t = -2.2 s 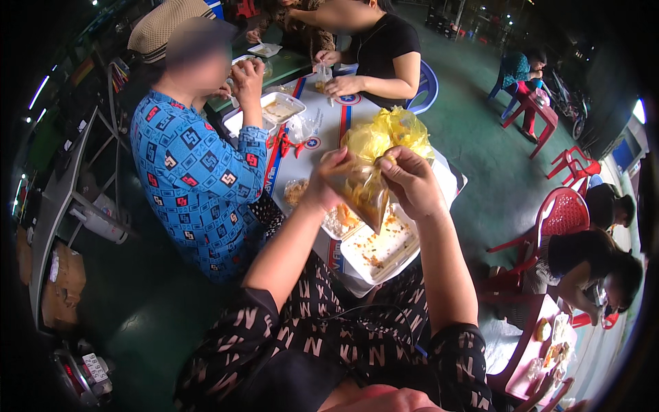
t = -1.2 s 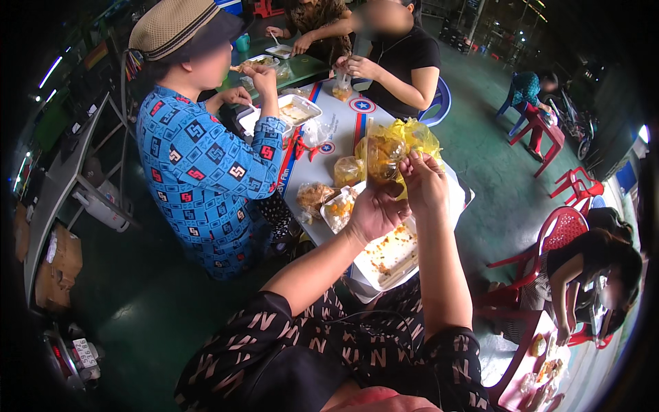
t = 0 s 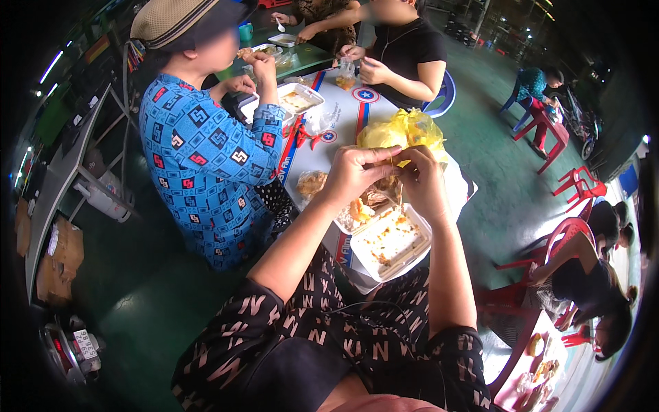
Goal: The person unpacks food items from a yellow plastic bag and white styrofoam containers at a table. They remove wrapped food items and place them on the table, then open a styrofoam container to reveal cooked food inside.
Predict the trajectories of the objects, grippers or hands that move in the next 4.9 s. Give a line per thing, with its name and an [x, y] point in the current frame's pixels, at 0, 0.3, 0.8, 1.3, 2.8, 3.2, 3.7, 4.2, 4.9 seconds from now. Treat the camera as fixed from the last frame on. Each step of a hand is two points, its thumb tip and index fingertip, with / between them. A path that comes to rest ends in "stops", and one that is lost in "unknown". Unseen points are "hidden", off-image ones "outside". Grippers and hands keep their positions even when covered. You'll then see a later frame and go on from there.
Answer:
white styrofoam container with leftovers: [378, 229] [378, 229] [378, 229] [380, 222] [367, 208] [371, 220] [370, 224] [359, 227] [359, 227]
closed white styrofoam container: [456, 185] [456, 185] [456, 185] [456, 185] [456, 185] [456, 185] [455, 197] [430, 205] [429, 197]
small clear bag of brown sauce: [385, 185] [354, 159] [331, 151] [337, 161] [341, 150] stops
left hand: [392, 166]/[399, 148] [357, 141]/[363, 130] [318, 138]/[317, 136] [328, 161]/[326, 157] [345, 185]/[352, 189] [365, 212]/[357, 202] [358, 214]/[345, 183] [403, 197]/[404, 199] [408, 194]/[406, 186]
right hand: [399, 168]/[399, 158] [387, 167]/[391, 143] [454, 233]/[460, 233] [413, 257]/[418, 246] [375, 216]/[390, 210] [392, 220]/[397, 219] [460, 204]/[463, 213] [440, 224]/[447, 216] [438, 208]/[442, 208]

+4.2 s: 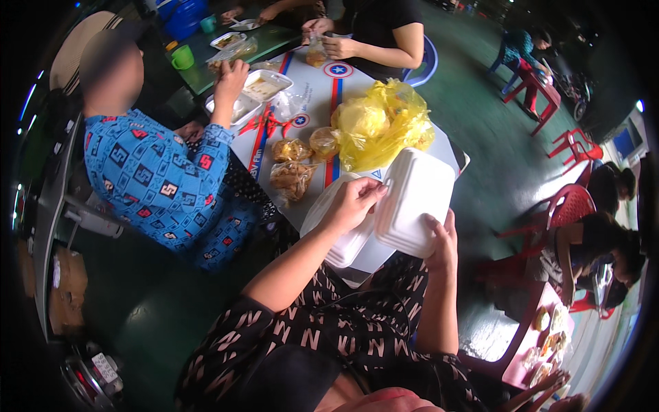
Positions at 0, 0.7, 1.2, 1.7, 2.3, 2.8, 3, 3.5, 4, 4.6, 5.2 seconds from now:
yellow plastic bag: [383, 126] [383, 126] [383, 126] [403, 121] [415, 160] [409, 165] [411, 163] [430, 153] [412, 159] [426, 168] [422, 175]
closed white styrofoam container: [415, 202] [412, 188] [340, 137] [306, 105] [313, 106] [329, 101] stops
small clear bag of orange sauce: hidden hidden hidden hidden hidden hidden hidden hidden hidden [377, 118] [342, 102]
left hand: [384, 189]/[385, 190] [388, 187]/[386, 175] [319, 150]/[315, 138] [293, 113]/[280, 110] [312, 105]/[290, 87] [348, 173]/[379, 149] [337, 144]/[356, 140] [415, 163]/[429, 152] [409, 165]/[420, 145] [369, 133]/[379, 99] [338, 114]/[333, 89]
right hand: [430, 217]/[437, 204] [427, 199]/[431, 195] [404, 165]/[410, 138] [422, 192]/[438, 176] [443, 216]/[479, 185] [455, 178]/[470, 142] [469, 182]/[467, 166] [451, 190]/[479, 154] [423, 196]/[457, 165] [427, 197]/[462, 174] [459, 211]/[486, 185]

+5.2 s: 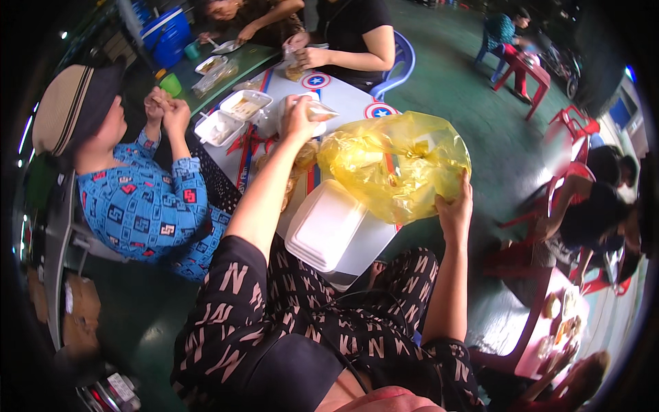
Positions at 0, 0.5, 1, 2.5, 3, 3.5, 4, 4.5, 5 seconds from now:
yellow plastic bag: [396, 167] [392, 166] [386, 170] [386, 168] [384, 167] [385, 165] [387, 179] [382, 170] [376, 174]
small clear bag of orange sauce: [319, 111] [340, 124] hidden [340, 104] [294, 152] [275, 145] stops
clear bag of white food: [360, 152] [360, 152] [360, 152] [360, 152] [360, 152] [369, 157] [379, 110] [329, 129] [323, 131]
left hand: [318, 122]/[310, 100] [347, 130]/[345, 110] [348, 147]/[352, 137] [330, 98]/[328, 96] [283, 131]/[277, 128] [369, 151]/[369, 145] [370, 120]/[358, 103] [332, 124]/[330, 107] [276, 187]/[262, 184]
right hand: [441, 197]/[464, 168] [429, 187]/[457, 153] [404, 191]/[420, 173] [412, 184]/[438, 138] [407, 177]/[434, 131] [404, 169]/[421, 124] [422, 168]/[434, 139] [422, 166]/[442, 125] [409, 163]/[432, 120]

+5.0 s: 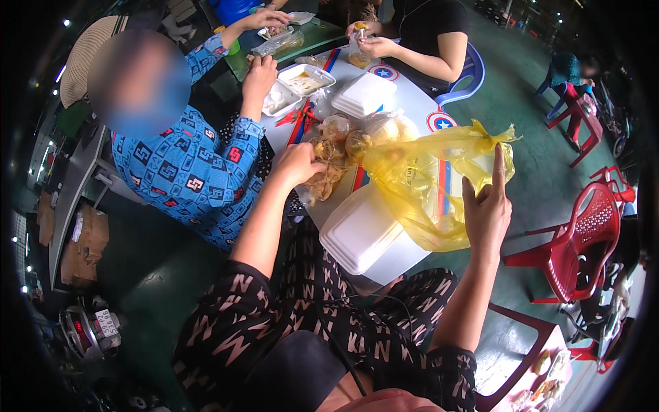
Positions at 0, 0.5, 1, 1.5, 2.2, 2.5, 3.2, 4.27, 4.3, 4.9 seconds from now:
yellow plastic bag: [435, 185] [442, 181] [444, 180] [435, 173] [452, 163] [436, 178] [447, 185] [447, 211] [448, 211] [439, 202]
white styrofoam container with leftovers: [360, 230] [360, 230] [360, 230] [367, 224] [412, 186] [448, 190] [439, 191] [448, 216] stops
small clear bag of brown sauce: [328, 150] [328, 150] [328, 150] [328, 150] [328, 150] [328, 150] [328, 150] [399, 196] [411, 204] [392, 190]
clear bag of food scraps: [322, 180] [332, 181] [424, 174] [405, 162] [405, 162] [405, 162] [405, 162] hidden hidden hidden
left hand: [324, 169]/[310, 161] [339, 177]/[321, 163] [428, 175]/[433, 160] [367, 215]/[349, 202] [411, 161]/[417, 172] [443, 170]/[437, 172] [419, 235]/[428, 204] [382, 182]/[385, 173] [392, 187]/[396, 179] [383, 185]/[380, 176]
right hand: [468, 184]/[503, 149] [478, 203]/[484, 165] [472, 215]/[465, 200] [473, 200]/[474, 192] [456, 210]/[495, 160] [454, 225]/[487, 177] [500, 202]/[545, 173] [481, 229]/[526, 189] [479, 228]/[526, 187] [480, 226]/[517, 176]

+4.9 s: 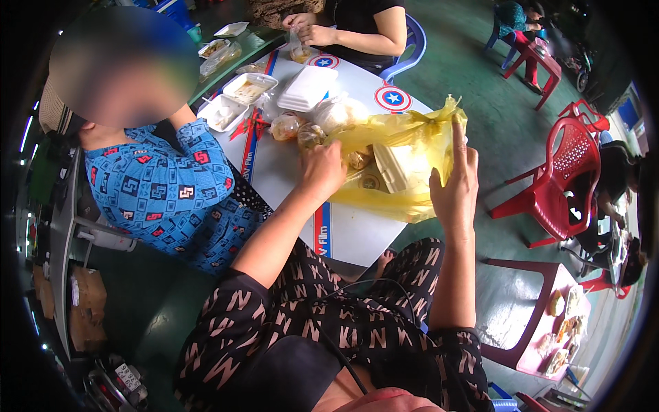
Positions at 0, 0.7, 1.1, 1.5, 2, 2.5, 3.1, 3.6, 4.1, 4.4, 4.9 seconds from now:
yellow plastic bag: [396, 165] [393, 178] [392, 180] [386, 184] [398, 186] [381, 166] [379, 174] [389, 169] [373, 176] [374, 176] [382, 173]
white styrofoam container with leftovers: [399, 167] [399, 167] [399, 167] [399, 167] [399, 167] [399, 167] [399, 167] [399, 167] [399, 167] [399, 167] [398, 184]
left hand: [344, 164]/[339, 157] [374, 154]/[375, 125] [361, 150]/[354, 136] [352, 161]/[343, 153] [354, 167]/[347, 159] [332, 143]/[325, 134] [330, 148]/[323, 142] [357, 159]/[365, 155] [350, 159]/[353, 153] [359, 183]/[355, 178] [379, 175]/[362, 180]
right hand: [441, 176]/[459, 121] [397, 194]/[420, 142] [397, 196]/[417, 147] [397, 197]/[411, 149] [397, 200]/[415, 155] [389, 186]/[391, 150] [395, 186]/[421, 164] [423, 153]/[432, 153] [415, 174]/[424, 179] [419, 171]/[435, 164] [407, 173]/[419, 159]

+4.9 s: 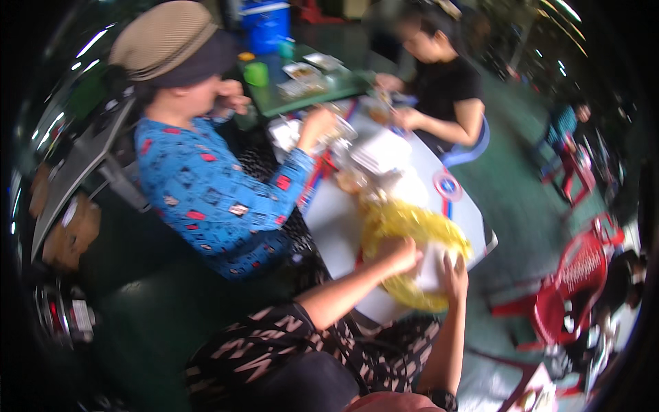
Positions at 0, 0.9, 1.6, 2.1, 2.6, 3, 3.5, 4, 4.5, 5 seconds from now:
white styrofoam container with leftovers: [435, 268] [439, 263] [446, 262] [442, 258] [439, 257] [441, 252] [448, 278] [442, 292] [435, 300] [435, 297]
small crumpled clear wrapper with scraps: [341, 110] [341, 110] [341, 110] [341, 110] [341, 110] [341, 110] [341, 110] [346, 111] [360, 118] [374, 125]
left hand: [421, 254]/[404, 253] [439, 242]/[450, 234] [431, 227]/[440, 232] [417, 229]/[425, 218] [452, 212]/[460, 207] [441, 216]/[448, 212] [346, 128]/[345, 126] [342, 110]/[331, 104] [350, 121]/[351, 116] [360, 128]/[366, 119]
right hand: [444, 260]/[457, 250] [438, 286]/[473, 258] [455, 282]/[473, 263] [452, 282]/[471, 263] [446, 281]/[469, 260] [430, 290]/[467, 263] [460, 306]/[450, 289] [457, 316]/[451, 303] [455, 323]/[449, 312] [452, 318]/[445, 306]

